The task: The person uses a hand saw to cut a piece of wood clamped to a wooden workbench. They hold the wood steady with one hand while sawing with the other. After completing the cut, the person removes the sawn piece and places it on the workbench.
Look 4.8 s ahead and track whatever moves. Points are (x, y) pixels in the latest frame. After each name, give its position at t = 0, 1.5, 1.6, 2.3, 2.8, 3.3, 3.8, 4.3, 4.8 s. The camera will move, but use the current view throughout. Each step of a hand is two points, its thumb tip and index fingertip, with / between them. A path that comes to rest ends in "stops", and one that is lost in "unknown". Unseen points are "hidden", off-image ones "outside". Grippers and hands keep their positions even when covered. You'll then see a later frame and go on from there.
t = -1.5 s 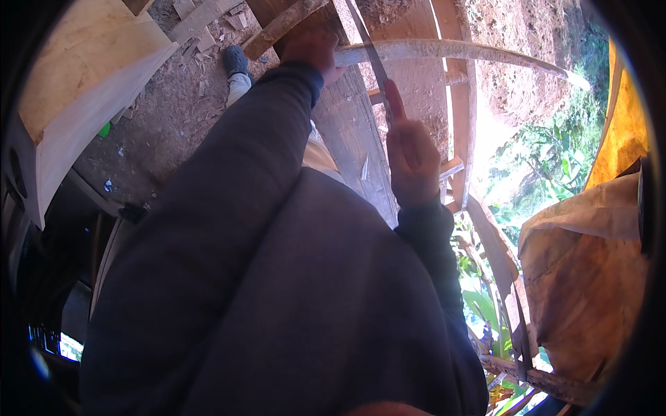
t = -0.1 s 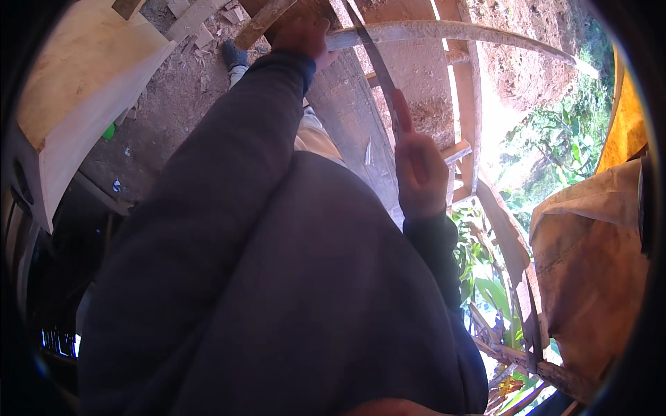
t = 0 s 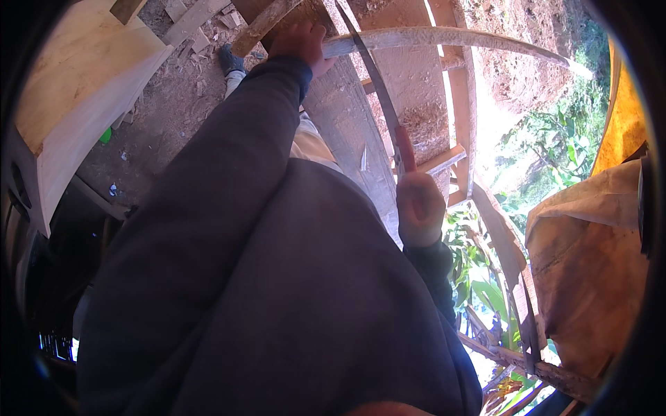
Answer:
red-handled hand saw: (395, 125) (369, 77) (374, 95) (363, 44) (440, 207) (448, 211) (432, 220) (417, 205) (395, 130)
long pale wooden strip: (442, 36) (450, 35) (450, 38) (364, 33) (377, 24) (394, 21) (409, 14) (360, 5) (364, 18)
left hand: (330, 55)/(321, 34) (326, 50)/(312, 29) (326, 51)/(311, 31) (327, 50)/(311, 28) (326, 45)/(303, 24) (340, 51)/(318, 30) (329, 42)/(314, 19) (310, 37)/(294, 21) (310, 33)/(298, 31)
right hand: (401, 181)/(398, 180) (368, 128)/(366, 122) (373, 146)/(372, 141) (357, 83)/(356, 75) (411, 250)/(413, 248) (417, 251)/(419, 248) (406, 256)/(431, 242) (396, 246)/(419, 228) (392, 181)/(409, 158)

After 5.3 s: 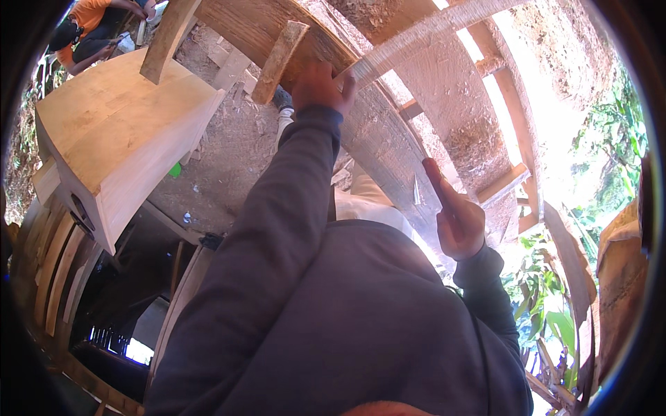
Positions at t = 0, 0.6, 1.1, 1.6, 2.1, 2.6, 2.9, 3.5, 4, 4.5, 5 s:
red-handled hand saw: (428, 162) (420, 150) (397, 94) (403, 94) (424, 134) (422, 133) (425, 124) (423, 127) (405, 127) (398, 109) (392, 95)
long pale wooden strip: (447, 21) (452, 20) (442, 24) (433, 28) (438, 26) (441, 24) (441, 32) (359, 66) (443, 23) stops
left hand: (352, 74)/(333, 77) (354, 75)/(334, 76) (346, 71)/(331, 75) (346, 64)/(327, 69) (344, 67)/(329, 76) (345, 65)/(326, 68) stops
right hand: (447, 215)/(438, 169) (440, 196)/(435, 155) (422, 144)/(418, 109) (426, 142)/(427, 111) (443, 176)/(440, 149) (438, 179)/(438, 149) (443, 174)/(447, 145) (442, 177)/(448, 141) (426, 174)/(425, 140) (421, 153)/(417, 124) (418, 140)/(414, 112)

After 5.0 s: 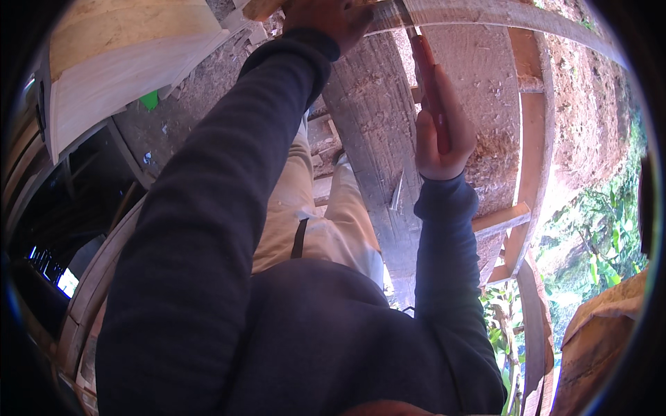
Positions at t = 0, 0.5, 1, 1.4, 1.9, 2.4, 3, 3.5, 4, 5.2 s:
red-handled hand saw: (416, 40) (431, 116) (438, 124) (422, 45) (418, 22) (425, 39) (421, 30) (431, 71) (436, 102) (421, 26)
long pale wooden strip: (489, 11) (487, 10) (494, 14) (382, 22) (502, 13) (506, 15) (512, 17) (514, 18) (507, 14) (509, 14)
left hand: (368, 9)/(343, 8) (364, 9)/(341, 7) (368, 7)/(342, 9) (364, 7)/(340, 7) (367, 9)/(344, 7) (370, 11)/(347, 10) (376, 14)/(350, 8) (380, 17)/(353, 8) (376, 15)/(354, 4) (375, 13)/(349, 5)
right hand: (429, 114)/(440, 66) (437, 162)/(450, 123) (443, 177)/(452, 138) (433, 125)/(441, 75) (434, 103)/(442, 59) (440, 116)/(448, 73) (435, 107)/(444, 61) (442, 135)/(451, 93) (446, 157)/(460, 114) (436, 106)/(443, 62)

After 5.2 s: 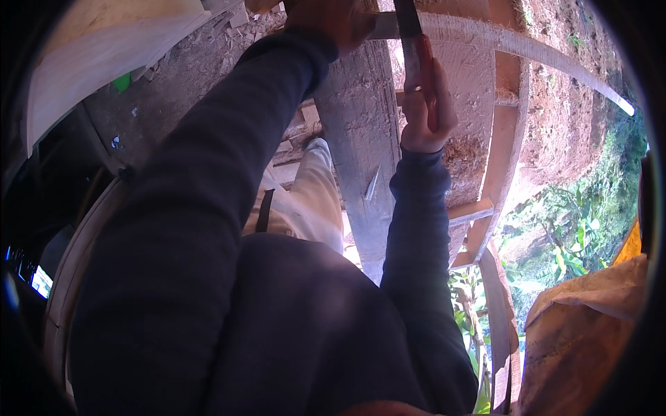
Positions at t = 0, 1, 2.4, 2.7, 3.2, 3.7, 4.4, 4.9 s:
red-handled hand saw: (413, 40) (444, 115) outside (434, 22) (443, 51) (432, 82) (414, 54) (420, 70)
long pale wooden strip: (497, 37) (505, 43) (532, 32) (509, 31) (512, 38) (508, 40) (507, 43) (504, 44)
left hand: (370, 19)/(345, 7) (370, 27)/(349, 16) (378, 36)/(364, 28) (373, 42)/(357, 30) (370, 32)/(353, 19) (367, 22)/(348, 10) (371, 23)/(351, 17) (365, 29)/(349, 19)
right hand: (416, 112)/(428, 74) (451, 178)/(462, 147) (458, 1)/outside (489, 73)/(483, 56) (460, 105)/(461, 94) (438, 165)/(439, 150) (428, 125)/(422, 118) (426, 145)/(422, 136)

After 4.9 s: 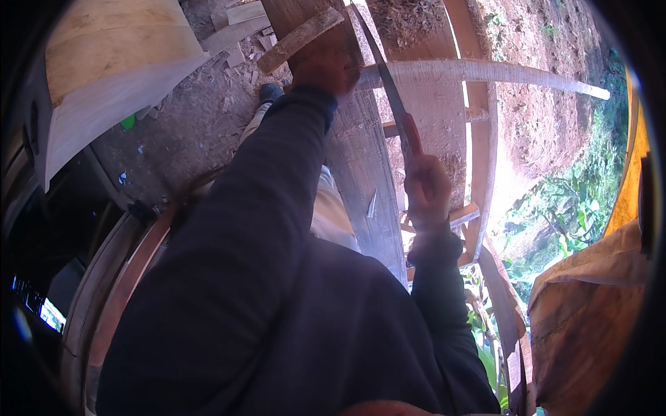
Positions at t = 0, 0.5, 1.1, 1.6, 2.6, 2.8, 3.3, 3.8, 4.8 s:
red-handled hand saw: (402, 114) (406, 138) (389, 83) (390, 86) (386, 79) (400, 107) (388, 82) (387, 77) (381, 108)
long pale wooden strip: (473, 71) (473, 71) (479, 69) (479, 69) (474, 71) (475, 70) (474, 70) (480, 75) (402, 68)
left hand: (357, 73)/(343, 64) (356, 68)/(341, 65) (355, 61)/(337, 52) (352, 58)/(334, 58) (364, 61)/(344, 46) (361, 67)/(345, 51) (358, 64)/(343, 54) (355, 59)/(337, 56) (352, 58)/(332, 53)
right hand: (411, 171)/(406, 166) (409, 190)/(406, 187) (389, 140)/(389, 132) (386, 145)/(386, 136) (404, 134)/(398, 124) (413, 169)/(408, 160) (396, 143)/(394, 134) (382, 128)/(380, 118) (373, 171)/(373, 164)

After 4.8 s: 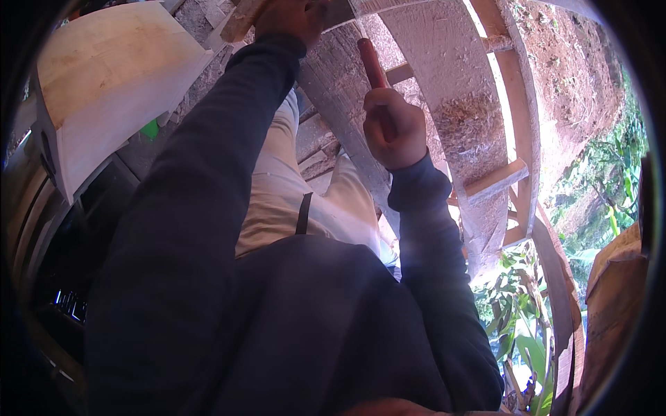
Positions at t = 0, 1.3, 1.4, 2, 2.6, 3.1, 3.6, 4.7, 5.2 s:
red-handled hand saw: (363, 42) (410, 134) (412, 123) (380, 57) (362, 31) (386, 80) (399, 138) (378, 73) (376, 61)
long pale wooden strip: (390, 4) outside outside outside outside (415, 9) (363, 12) (481, 39) (474, 20)
left hand: (327, 6)/(307, 9) (331, 6)/(312, 10) (333, 6)/(315, 11) (332, 1)/(312, 6) (327, 2)/(307, 7) outside/(307, 6) (322, 1)/(303, 8) (350, 44)/(326, 27) (357, 59)/(325, 43)
right hand: (374, 122)/(370, 110) (410, 188)/(403, 184) (417, 177)/(410, 177) (396, 129)/(389, 122) (373, 113)/(367, 100) (399, 147)/(393, 140) (403, 193)/(398, 184) (381, 145)/(371, 138) (392, 141)/(381, 122)

